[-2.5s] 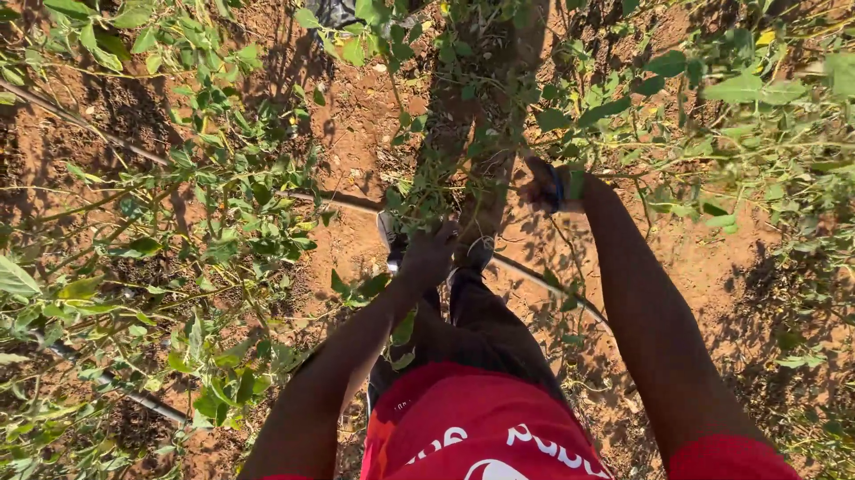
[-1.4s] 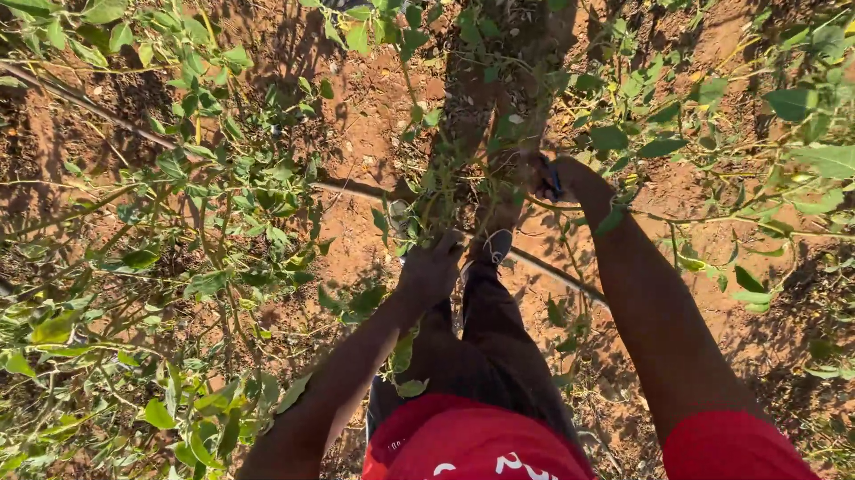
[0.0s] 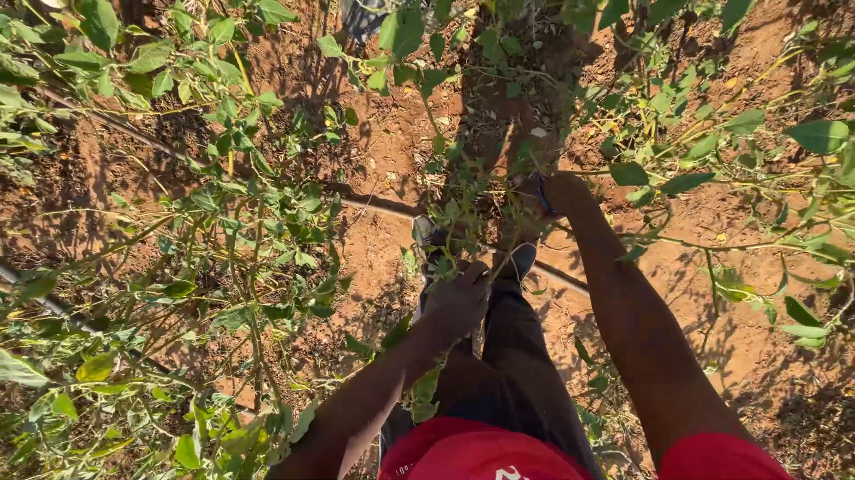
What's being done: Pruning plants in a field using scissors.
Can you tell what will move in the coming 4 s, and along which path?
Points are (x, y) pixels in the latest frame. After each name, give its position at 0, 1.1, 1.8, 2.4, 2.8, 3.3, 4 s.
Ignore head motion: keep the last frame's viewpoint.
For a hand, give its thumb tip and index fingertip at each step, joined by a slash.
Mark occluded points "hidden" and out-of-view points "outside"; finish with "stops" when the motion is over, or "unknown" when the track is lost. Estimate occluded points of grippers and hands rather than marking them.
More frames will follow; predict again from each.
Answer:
blue-handled scissors: (540, 191) (487, 255) (458, 202) (493, 182) (457, 181) (418, 210) (416, 193)
left hand: (488, 298)/(489, 276) (420, 80)/(387, 55) (404, 140)/(390, 130) (385, 154)/(371, 136) (386, 158)/(372, 144) (386, 161)/(372, 143) (383, 170)/(383, 158)
right hand: (548, 215)/(562, 205) (492, 258)/(488, 263) (455, 195)/(446, 197) (491, 185)/(482, 193) (443, 180)/(433, 201) (405, 195)/(406, 226) (407, 188)/(406, 214)

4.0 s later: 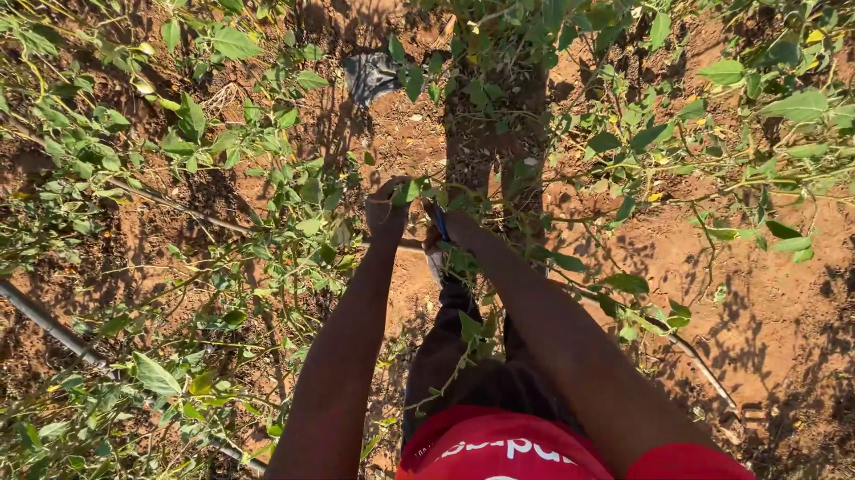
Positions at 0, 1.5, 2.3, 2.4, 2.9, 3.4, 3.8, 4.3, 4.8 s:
blue-handled scissors: (436, 213) (818, 323) outside outside outside (828, 336) (828, 331) (816, 370) outside
left hand: (410, 189)/(408, 179) (577, 221)/(566, 202) (701, 154)/(672, 146) (688, 139)/(674, 148) (580, 92)/(587, 120) (496, 79)/(490, 96) (700, 184)/(695, 153) (735, 217)/(730, 198) (782, 208)/(762, 190)
right hand: (427, 209)/(429, 234) (804, 326)/(748, 306) outside/(797, 364) outside/(798, 364) outside/(795, 339) (817, 345)/(772, 332) (816, 336)/(772, 325) (799, 376)/(766, 358) (854, 363)/(836, 358)

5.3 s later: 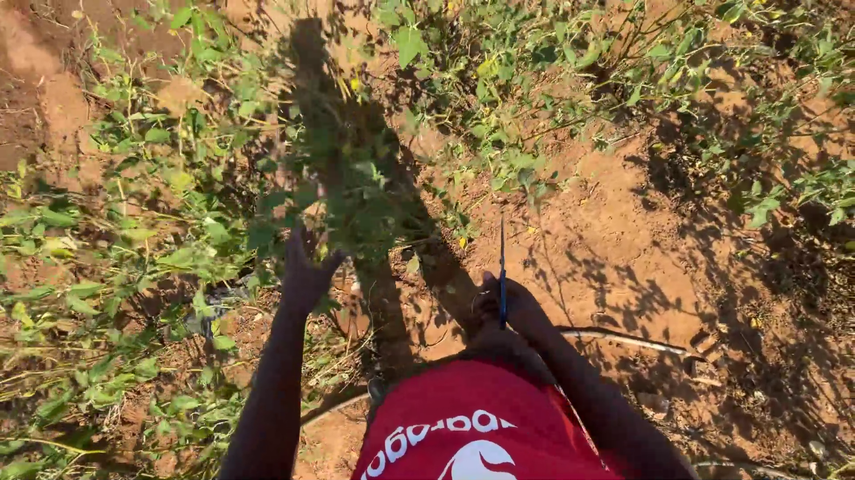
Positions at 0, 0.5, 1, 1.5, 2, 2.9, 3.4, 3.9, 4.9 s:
blue-handled scissors: (502, 271) (555, 226) (563, 206) (562, 158) (544, 135) (528, 122) (529, 122) (543, 104) (507, 90)
left hand: (344, 253)/(298, 222) (362, 221)/(354, 239) (422, 223)/(426, 193) (469, 136)/(457, 141) (474, 116)/(471, 100) (498, 98)/(492, 116) (500, 101)/(493, 113) (497, 107)/(487, 115) (351, 170)/(339, 166)
right hand: (496, 280)/(487, 291) (551, 234)/(534, 242) (547, 211)/(538, 224) (549, 165)/(544, 170) (542, 154)/(527, 142) (530, 135)/(545, 144) (542, 128)/(555, 133) (541, 111)/(567, 120) (504, 89)/(497, 123)

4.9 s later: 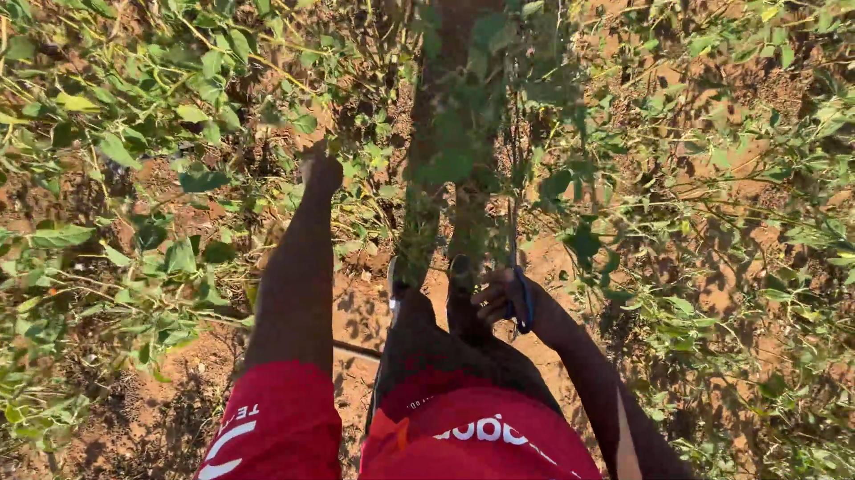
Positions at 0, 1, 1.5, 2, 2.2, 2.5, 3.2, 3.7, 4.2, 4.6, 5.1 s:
blue-handled scissors: (516, 265) (454, 257) (473, 273) (494, 270) (512, 282) (543, 322) (583, 404) (587, 426) (540, 368) (523, 336) (510, 311)
left hand: (334, 153)/(324, 138) (387, 156)/(388, 159) (374, 149)/(381, 151) (404, 167)/(407, 165) (418, 217)/(420, 190) (416, 230)/(418, 218) (453, 233)/(455, 237) (466, 235)/(463, 222) (489, 243)/(487, 222) (473, 210)/(480, 201) (490, 238)/(502, 234)
right hand: (510, 272)/(483, 281) (448, 259)/(425, 273) (465, 273)/(443, 284) (488, 277)/(459, 277) (506, 291)/(473, 286) (540, 326)/(502, 316) (585, 408)/(539, 384) (583, 435)/(551, 412) (527, 372)/(513, 370) (510, 336)/(497, 334) (492, 318)/(518, 321)

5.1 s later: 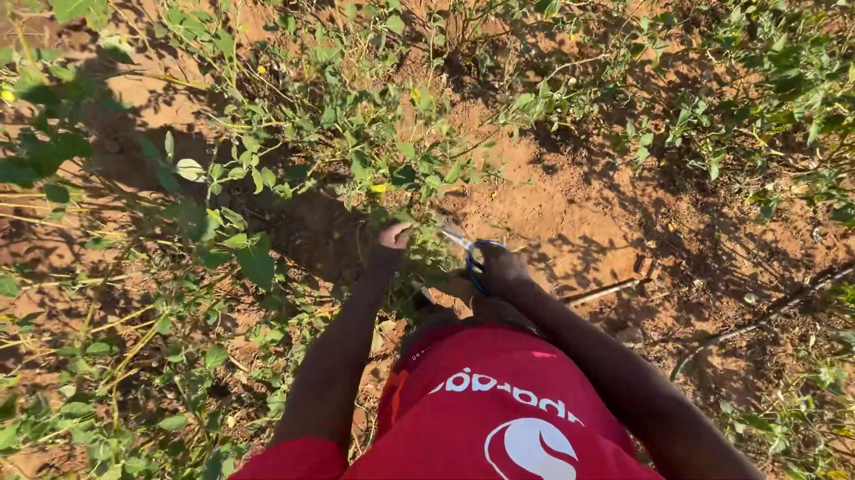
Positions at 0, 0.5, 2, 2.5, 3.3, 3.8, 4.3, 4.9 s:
blue-handled scissors: (469, 248) (471, 229) (454, 231) (457, 249) (460, 256) (484, 273) (469, 274) (488, 261)
left hand: (406, 231)/(408, 219) (411, 231)/(411, 224) (403, 236)/(402, 229) (401, 236)/(401, 231) (408, 240)/(408, 235) (421, 255)/(420, 250) (426, 256)/(426, 250) (401, 261)/(400, 253)
right hand: (466, 268)/(483, 244) (469, 252)/(490, 221) (453, 245)/(477, 224) (451, 256)/(475, 261) (442, 253)/(460, 279) (468, 272)/(482, 297) (472, 308)/(458, 284) (478, 263)/(482, 292)

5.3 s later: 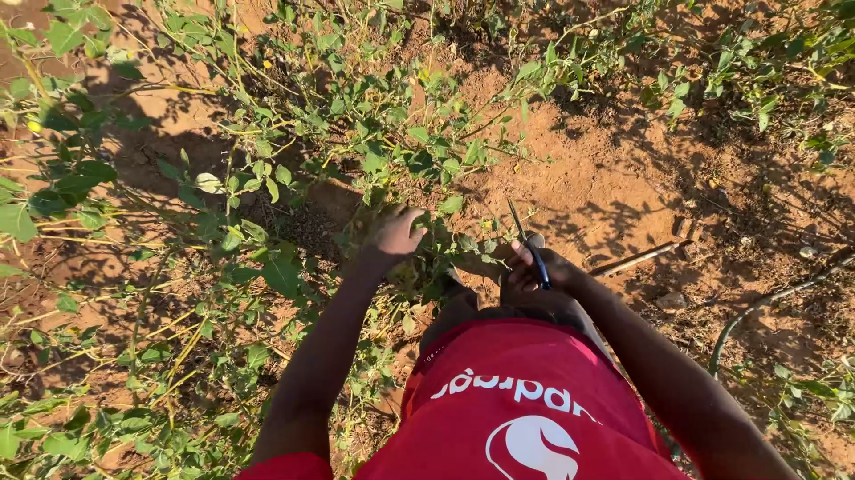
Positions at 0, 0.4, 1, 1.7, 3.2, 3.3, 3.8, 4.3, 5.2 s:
blue-handled scissors: (526, 243) (535, 242) (552, 243) (554, 244) (495, 184) (487, 184) (452, 188) (479, 207) (583, 198)
left hand: (427, 233)/(423, 215) (396, 132)/(415, 101) (319, 152)/(311, 129) (379, 175)/(369, 161) (426, 168)/(420, 170) (425, 167)/(423, 172) (435, 168)/(431, 177) (436, 169)/(435, 162) (485, 177)/(501, 127)
right hand: (516, 242)/(510, 265) (527, 239)/(513, 264) (545, 239)/(527, 264) (544, 243)/(530, 265) (481, 168)/(476, 192) (470, 167)/(477, 196) (441, 177)/(441, 202) (470, 196)/(466, 224) (579, 189)/(549, 211)

